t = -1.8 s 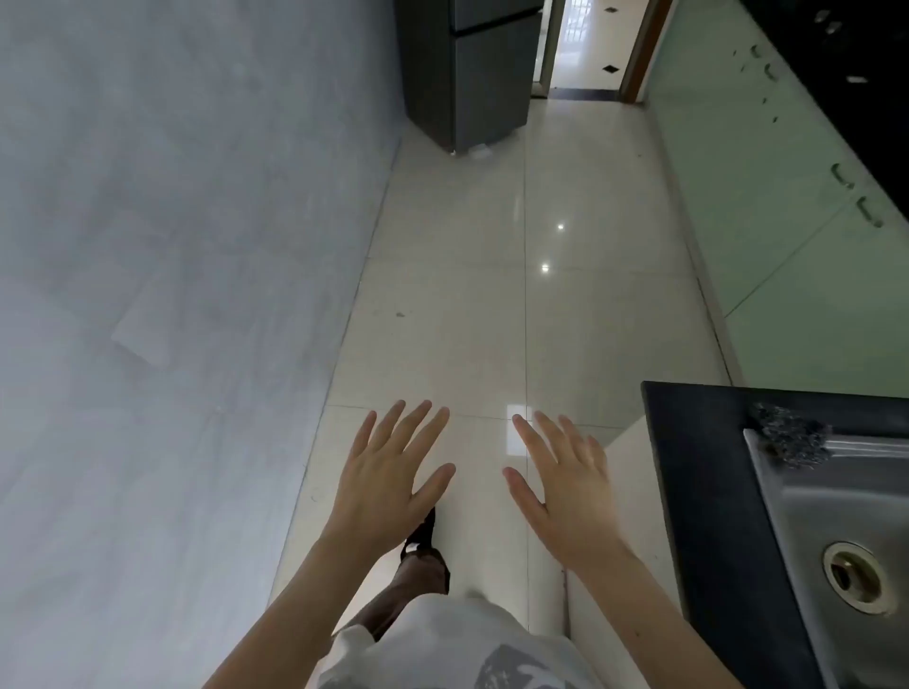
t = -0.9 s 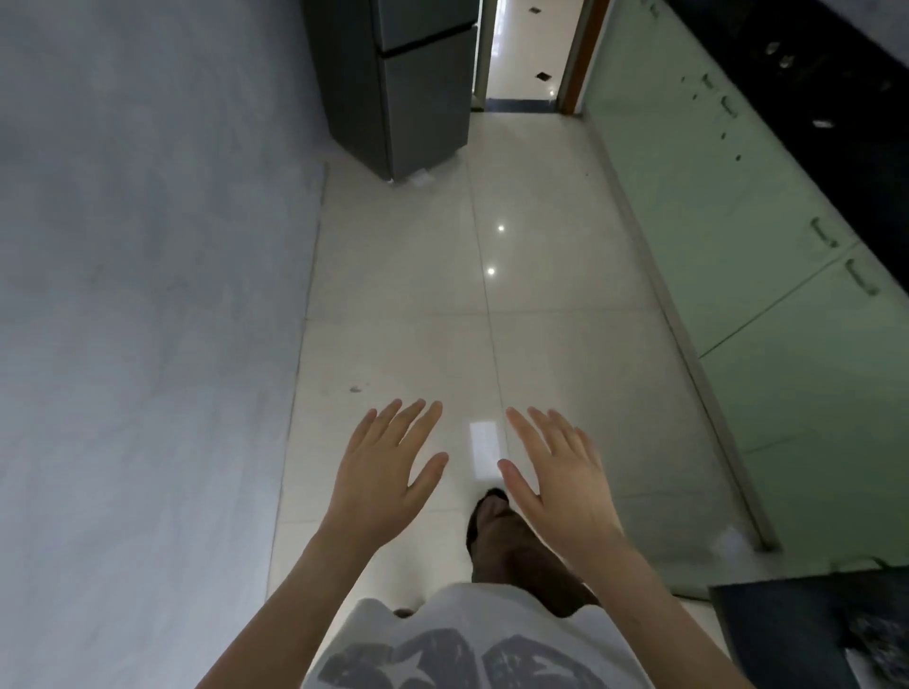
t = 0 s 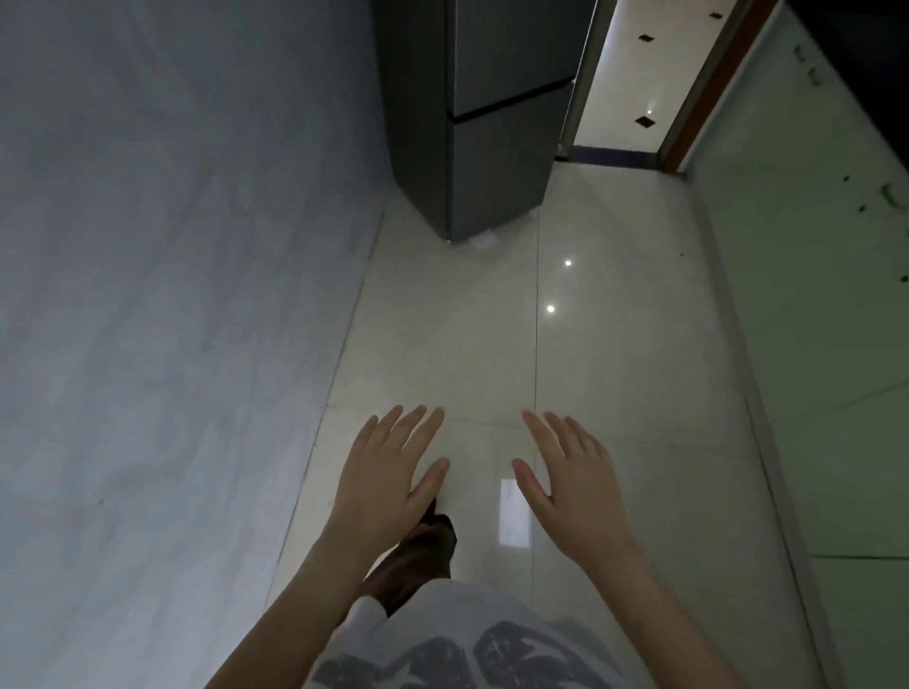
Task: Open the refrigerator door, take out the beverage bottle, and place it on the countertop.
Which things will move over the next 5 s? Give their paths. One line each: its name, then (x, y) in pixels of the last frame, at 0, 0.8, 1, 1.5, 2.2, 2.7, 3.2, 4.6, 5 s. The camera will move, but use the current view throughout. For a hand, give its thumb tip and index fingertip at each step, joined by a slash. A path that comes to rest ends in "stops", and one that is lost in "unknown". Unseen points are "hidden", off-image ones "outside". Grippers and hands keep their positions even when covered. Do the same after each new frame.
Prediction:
gray upper refrigerator door: (518, 50) (518, 50) (518, 50) (518, 50) (518, 50) outside outside outside outside
left hand: (443, 454)/(438, 416) (436, 173)/(433, 166) (456, 105)/(450, 109) (444, 30)/(440, 31) outside outside outside outside outside
right hand: (521, 459)/(528, 417) (480, 174)/(489, 166) (497, 116)/(504, 113) (477, 43)/(482, 42) outside outside outside outside outside

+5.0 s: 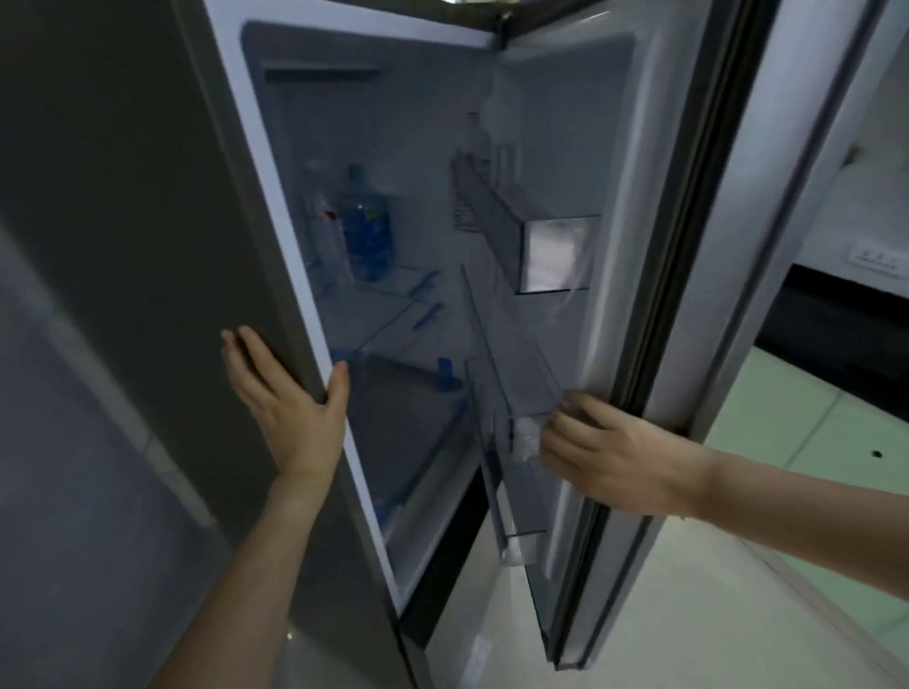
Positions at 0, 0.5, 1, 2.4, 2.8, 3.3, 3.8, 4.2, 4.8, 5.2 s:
gray upper refrigerator door: (632, 313) (652, 296) (573, 298) stops
blue beverage bottle: (365, 230) (365, 230) (365, 230) (365, 230) (371, 226) (363, 234) (362, 248) (365, 262) (423, 246) (483, 301)
left hand: (340, 359)/(242, 331) (408, 408)/(376, 367) (528, 473)/(501, 445) (398, 253)/(379, 245) (391, 225)/(346, 205) (397, 238)/(360, 223) (389, 253)/(359, 233) (389, 270)/(361, 246) (401, 265)/(388, 261) (461, 306)/(458, 299)
right hand: (578, 451)/(555, 434) (627, 470)/(610, 451) (572, 472)/(556, 442) (414, 247)/(409, 238) (390, 208)/(391, 190) (387, 205)/(378, 206) (376, 225)/(381, 214) (372, 252)/(366, 232) (424, 233)/(431, 207) (475, 290)/(491, 264)

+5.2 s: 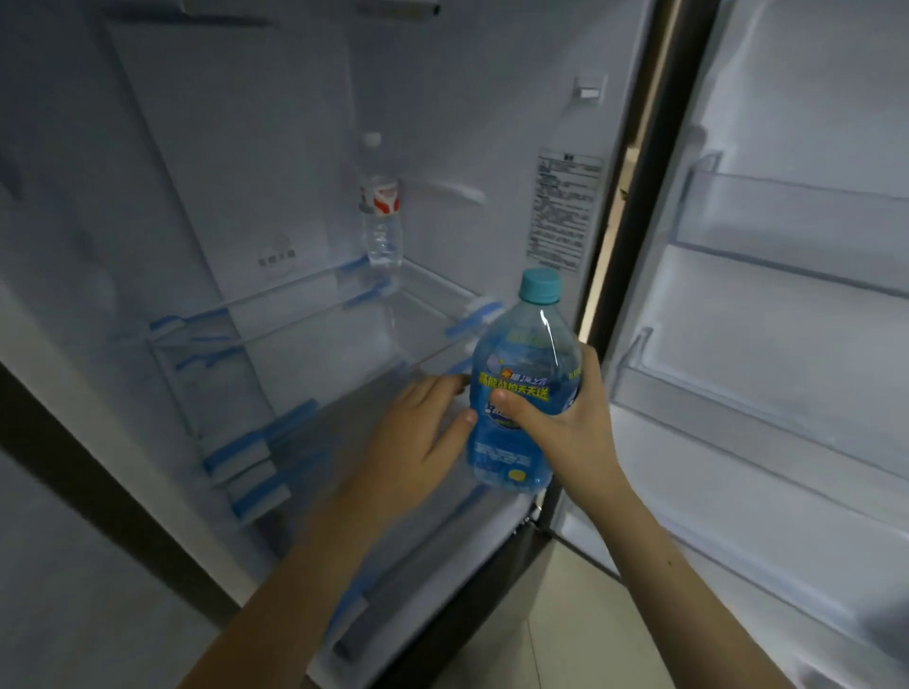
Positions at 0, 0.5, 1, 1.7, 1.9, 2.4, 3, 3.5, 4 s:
blue beverage bottle: (524, 386) (740, 560) hidden hidden hidden hidden hidden hidden hidden
left hand: (469, 410)/(477, 385) (703, 612)/(712, 541) unknown
right hand: (492, 397)/(537, 351) (719, 586)/(775, 522) unknown

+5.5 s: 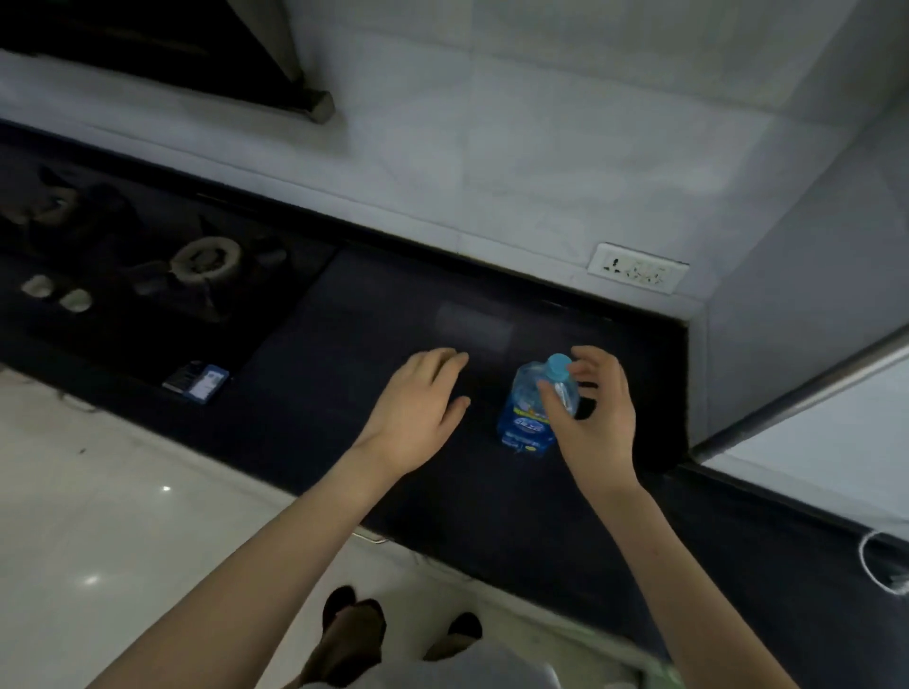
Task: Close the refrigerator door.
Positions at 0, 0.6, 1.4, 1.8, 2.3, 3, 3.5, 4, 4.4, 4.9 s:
left hand: (465, 398)/(461, 353) outside outside outside unknown
right hand: (543, 386)/(570, 353) (17, 568)/(44, 482) outside outside outside outside unknown

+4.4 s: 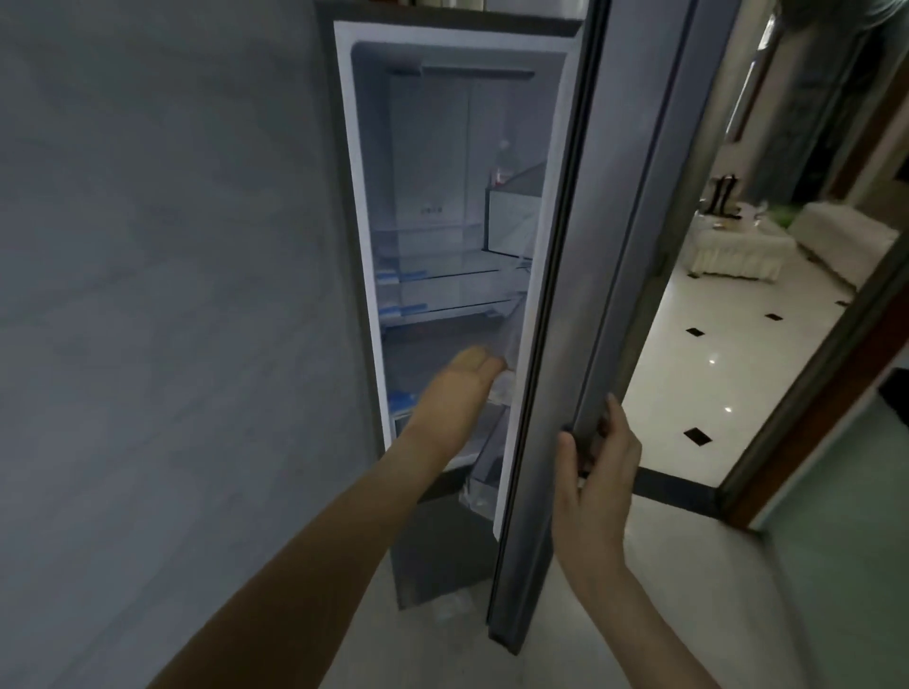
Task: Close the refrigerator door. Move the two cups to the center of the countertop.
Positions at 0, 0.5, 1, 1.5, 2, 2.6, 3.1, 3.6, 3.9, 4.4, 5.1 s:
gray upper refrigerator door: (589, 313) (492, 248) (473, 199) (456, 201) (521, 404) (521, 404) (521, 404) (521, 404) (521, 404) (521, 404) hidden
left hand: (475, 404)/(497, 382) (424, 257)/(405, 185) (396, 187)/(384, 127) (367, 174)/(342, 121) (378, 186)/(389, 153) (496, 357)/(527, 330) (458, 547)/(508, 532) outside/(644, 678) (666, 686)/(702, 653) (755, 543)/(765, 527) outside
right hand: (566, 437)/(605, 393) (430, 400)/(482, 351) (411, 298)/(443, 267) (380, 275)/(409, 246) (403, 279)/(422, 245) (545, 421)/(595, 408) (482, 675)/outside outside outside (838, 633)/(881, 640) outside

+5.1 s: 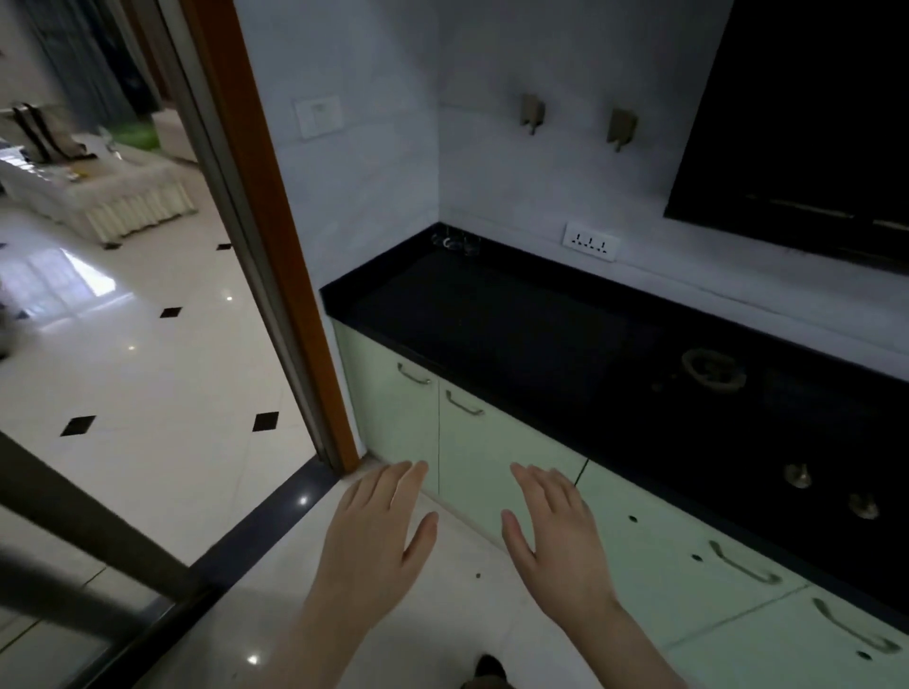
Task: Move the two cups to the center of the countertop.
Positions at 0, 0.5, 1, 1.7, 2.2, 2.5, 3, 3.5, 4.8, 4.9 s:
small glass cup with white handle: (452, 241) (452, 241) (452, 241) (452, 241) (452, 241) (454, 240) (454, 242) (458, 245) (520, 360) (526, 381)
small clear glass cup: (470, 247) (470, 247) (470, 247) (470, 247) (470, 247) (471, 247) (474, 250) (476, 256) (537, 390) (537, 417)
left hand: (430, 514)/(422, 473) (431, 331)/(424, 313) (392, 268)/(392, 258) (439, 231)/(439, 221) (443, 234)/(441, 236) (446, 240)/(448, 243) (447, 238)/(445, 243) (450, 238)/(451, 241) (504, 340)/(506, 339) (509, 359)/(512, 359)
right hand: (509, 511)/(515, 469) (488, 346)/(491, 332) (430, 284)/(443, 279) (452, 240)/(462, 233) (465, 240)/(466, 242) (463, 243)/(461, 248) (468, 247)/(470, 250) (475, 251)/(478, 252) (525, 386)/(524, 385) (522, 413)/(519, 411)

